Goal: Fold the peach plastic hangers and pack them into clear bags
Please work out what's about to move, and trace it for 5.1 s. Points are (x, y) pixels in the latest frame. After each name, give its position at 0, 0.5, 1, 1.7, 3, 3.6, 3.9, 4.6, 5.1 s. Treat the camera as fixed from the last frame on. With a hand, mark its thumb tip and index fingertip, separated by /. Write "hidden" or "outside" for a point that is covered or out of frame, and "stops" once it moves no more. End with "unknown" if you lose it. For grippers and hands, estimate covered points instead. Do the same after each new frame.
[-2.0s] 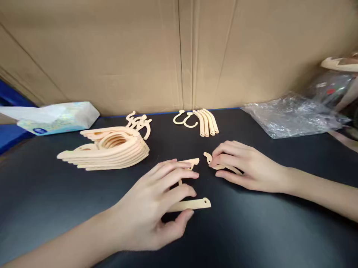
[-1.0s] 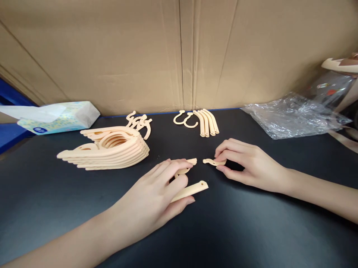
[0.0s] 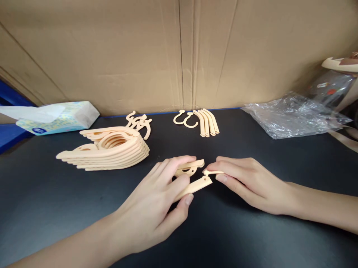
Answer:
peach folding hanger: (182, 179) (184, 179) (184, 179) (188, 182) (189, 183) stops
peach hanger end piece: (219, 172) (222, 169) (222, 172) (222, 181) (226, 184) (225, 186) (224, 189) stops
left hand: (186, 191)/(193, 194) (192, 190)/(189, 197) (190, 191)/(198, 186) (192, 198)/(194, 201) (192, 199)/(201, 191) (194, 198)/(200, 194) (193, 199)/(200, 195) (194, 199)/(202, 195) (193, 199)/(202, 193)
right hand: (218, 176)/(207, 177) (219, 173)/(212, 178) (219, 176)/(209, 179) (216, 189)/(222, 190) (215, 195)/(222, 192) (215, 194)/(220, 192) (215, 195)/(220, 192) (214, 194)/(220, 192) (213, 192)/(220, 192)

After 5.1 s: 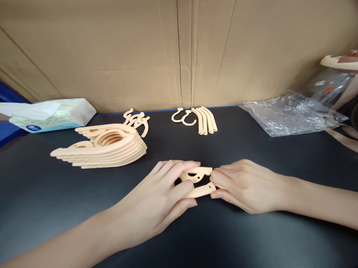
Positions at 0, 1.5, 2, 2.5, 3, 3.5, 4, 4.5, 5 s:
peach folding hanger: (186, 182) (186, 183) (177, 183) (175, 180) (174, 178) (174, 178) (172, 176) (176, 175) (176, 173)
peach hanger end piece: (222, 187) (222, 191) (226, 190) (226, 174) (224, 171) (221, 173) (220, 174) (211, 181) (204, 183)
left hand: (191, 197)/(199, 191) (192, 196)/(196, 191) (183, 183)/(189, 183) (174, 175)/(189, 170) (171, 164)/(181, 170) (169, 167)/(183, 166) (163, 168)/(173, 158) (194, 209)/(177, 151) (196, 211)/(176, 149)
right hand: (210, 190)/(218, 190) (211, 188)/(220, 191) (216, 188)/(219, 191) (220, 178)/(208, 178) (214, 174)/(208, 172) (211, 175)/(206, 173) (211, 188)/(218, 185) (217, 218)/(221, 199) (224, 208)/(219, 207)

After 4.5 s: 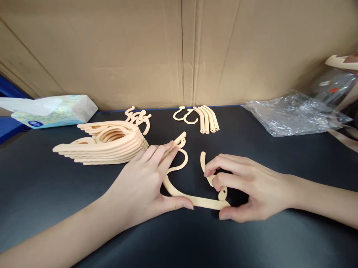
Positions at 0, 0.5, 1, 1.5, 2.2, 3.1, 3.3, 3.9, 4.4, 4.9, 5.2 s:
peach folding hanger: (177, 173) (177, 171) (178, 169) (179, 169) (179, 169) (178, 167) (178, 166) (178, 165) (178, 165) (179, 165) (181, 166)
peach hanger end piece: (213, 179) (205, 181) (199, 186) (199, 184) (199, 187) (203, 174) (203, 170) (196, 162) (195, 160) (197, 161) (199, 159)
left hand: (195, 207)/(179, 148) (197, 208)/(177, 147) (196, 209)/(179, 142) (193, 202)/(184, 146) (192, 198)/(185, 147) (191, 191)/(185, 147) (189, 187)/(184, 147) (186, 179)/(185, 148) stops
right hand: (218, 215)/(222, 197) (225, 206)/(220, 205) (229, 199)/(215, 207) (218, 195)/(200, 183) (219, 192)/(201, 188) (217, 184)/(202, 181) (218, 183)/(207, 179) (216, 183)/(208, 185) (216, 183)/(208, 184) (215, 186)/(199, 175) (214, 180)/(200, 168)

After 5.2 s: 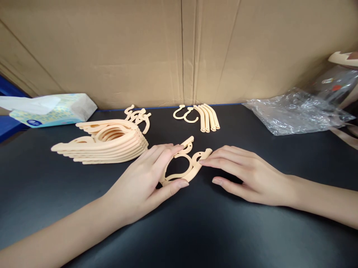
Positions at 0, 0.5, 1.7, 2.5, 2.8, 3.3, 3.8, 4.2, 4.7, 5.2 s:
peach folding hanger: (181, 165) (193, 171) (207, 178) (200, 180) (200, 177) (200, 176) (196, 181) (192, 180) (104, 126) (101, 130)
peach hanger end piece: (199, 159) (204, 155) (188, 158) (184, 169) (184, 167) (183, 166) hidden hidden hidden hidden
left hand: (185, 179)/(183, 149) (181, 173)/(185, 155) (187, 196)/(203, 178) (191, 200)/(196, 158) (187, 193)/(195, 157) (190, 192)/(191, 155) (195, 200)/(199, 163) (187, 186)/(199, 156) (102, 149)/(108, 104) (97, 142)/(106, 113)
right hand: (215, 180)/(200, 167) (218, 165)/(209, 157) (213, 207)/(198, 162) (213, 203)/(198, 160) (215, 167)/(211, 159) (217, 169)/(233, 177) (214, 182)/(222, 187) (227, 160)/(219, 179) (223, 155)/(234, 174) (224, 164)/(239, 177)

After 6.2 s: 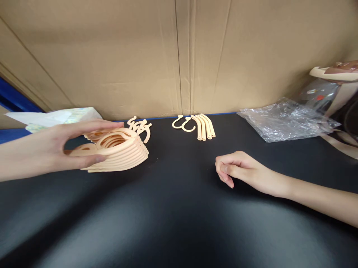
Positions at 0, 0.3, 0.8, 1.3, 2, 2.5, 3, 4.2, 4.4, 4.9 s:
pile of small peach hanger pieces: (140, 128) (140, 128) (140, 128) (140, 128) (140, 128) (140, 128) (140, 128) (147, 132) (148, 132) (150, 133)
left hand: (108, 153)/(118, 127) (105, 148)/(115, 113) (172, 194)/(190, 182) stops
right hand: (217, 170)/(231, 183) (219, 173)/(232, 184) (215, 163)/(223, 179) (215, 167)/(231, 184) (210, 167)/(218, 183) (208, 167)/(215, 182) (182, 133)/(174, 138) (150, 135)/(139, 138) (152, 135)/(142, 140) (156, 128)/(140, 131)

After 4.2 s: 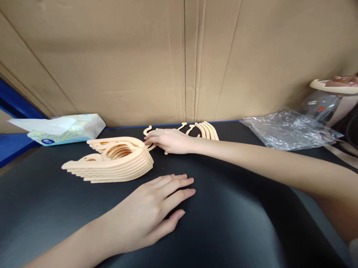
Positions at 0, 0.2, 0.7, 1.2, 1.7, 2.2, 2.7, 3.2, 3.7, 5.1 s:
pair of curved peach hanger arms: (212, 131) (212, 131) (212, 131) (212, 131) (213, 133) (217, 131) (225, 131) (229, 127) (209, 160) (203, 170)
left hand: (180, 210)/(197, 194) (181, 210)/(196, 194) (180, 209)/(197, 194) (181, 207)/(197, 193) (180, 207)/(198, 194) (180, 208)/(197, 194) (180, 208)/(197, 194) (180, 208)/(197, 194) (178, 200)/(193, 187) (178, 191)/(188, 174)
right hand: (155, 143)/(144, 146) (157, 143)/(147, 148) (162, 136)/(146, 138) (215, 124)/(203, 126) (220, 142)/(210, 139) (221, 139)/(218, 136) (231, 135)/(230, 135) (236, 133)/(234, 130) (221, 162)/(221, 165) (210, 172)/(211, 175)

